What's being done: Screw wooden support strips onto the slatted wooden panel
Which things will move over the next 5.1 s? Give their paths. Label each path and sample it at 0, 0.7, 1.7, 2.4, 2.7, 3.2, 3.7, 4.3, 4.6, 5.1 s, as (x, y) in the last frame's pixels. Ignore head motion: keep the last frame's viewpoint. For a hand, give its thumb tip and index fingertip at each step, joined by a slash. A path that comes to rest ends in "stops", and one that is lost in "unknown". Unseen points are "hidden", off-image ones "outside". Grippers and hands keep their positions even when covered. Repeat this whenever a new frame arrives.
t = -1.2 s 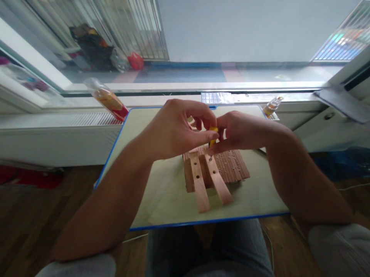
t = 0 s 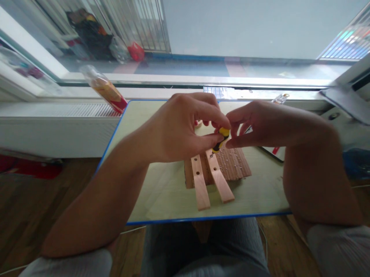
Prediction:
yellow and black screwdriver: (221, 139) (217, 134) (222, 139) (224, 135) (221, 136) (218, 136) (221, 136) (219, 130) (219, 134) (220, 136)
left hand: (221, 137)/(230, 138) (227, 137)/(220, 132) (211, 139)/(217, 130) (216, 152)/(220, 146) (217, 151)/(219, 147) (216, 151)/(218, 147) (219, 152)/(221, 145) (221, 149)/(219, 143) (221, 150)/(220, 145) (217, 151)/(219, 142)
right hand: (225, 148)/(225, 142) (214, 150)/(225, 146) (218, 151)/(220, 145) (213, 147)/(218, 133) (224, 145)/(216, 135) (224, 137)/(213, 131) (221, 139)/(228, 133) (211, 137)/(226, 128) (223, 136)/(214, 133) (221, 138)/(220, 134)

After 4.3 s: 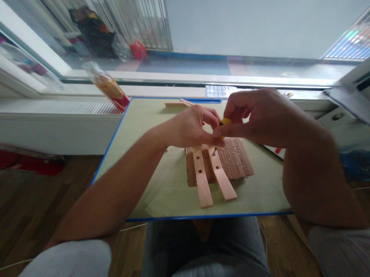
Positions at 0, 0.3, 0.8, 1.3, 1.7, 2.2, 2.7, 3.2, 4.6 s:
yellow and black screwdriver: (223, 128) (223, 131) (224, 133) (222, 136) (222, 135) (222, 135) (223, 134) (222, 128) (221, 133)
left hand: (225, 146)/(223, 141) (225, 147)/(224, 143) (220, 148)/(222, 140) (211, 144)/(218, 142) (210, 145)/(217, 143) (210, 144)/(216, 144) (218, 150)/(219, 141) (223, 147)/(221, 143) (219, 151)/(219, 146)
right hand: (215, 134)/(230, 126) (228, 133)/(219, 130) (226, 135)/(224, 131) (224, 136)/(226, 131) (224, 135)/(226, 131) (223, 134)/(226, 130) (219, 135)/(233, 131) (216, 136)/(220, 124) (210, 144)/(234, 133)

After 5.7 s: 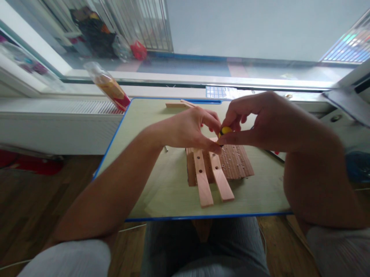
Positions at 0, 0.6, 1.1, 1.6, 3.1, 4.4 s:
right hand: (221, 141)/(231, 136) (214, 145)/(234, 133) (228, 146)/(221, 140) (222, 142)/(228, 137) (220, 145)/(222, 139) (230, 149)/(222, 136)

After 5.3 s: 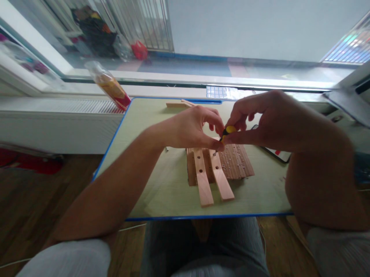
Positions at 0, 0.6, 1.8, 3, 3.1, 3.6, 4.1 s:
right hand: (227, 140)/(235, 135) (227, 146)/(225, 133) (223, 142)/(241, 136) (229, 145)/(239, 142) (228, 143)/(240, 141) (224, 139)/(246, 135) (236, 141)/(228, 136)

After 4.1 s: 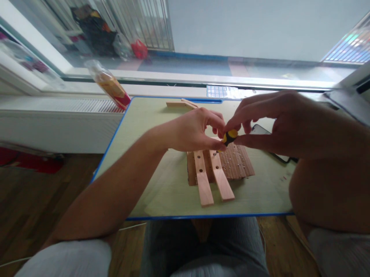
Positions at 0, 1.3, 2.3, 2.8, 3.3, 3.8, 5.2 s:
right hand: (238, 141)/(230, 136) (226, 138)/(247, 136) (235, 141)/(232, 137) (230, 139)/(238, 135) (232, 141)/(225, 133) (234, 142)/(233, 137) (233, 145)/(228, 137)

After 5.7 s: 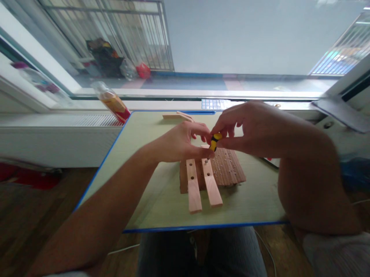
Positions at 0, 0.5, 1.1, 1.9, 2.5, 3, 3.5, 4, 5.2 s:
left hand: (217, 156)/(215, 148) (217, 155)/(216, 140) (216, 155)/(218, 145) (218, 157)/(215, 147) stops
right hand: (220, 143)/(215, 142) (213, 143)/(219, 140) (219, 147)/(213, 147) (214, 147)/(223, 147) (219, 144)/(219, 147) (213, 147)/(221, 146) (210, 144)/(225, 143) (218, 145)/(214, 145) (213, 147)/(210, 139)

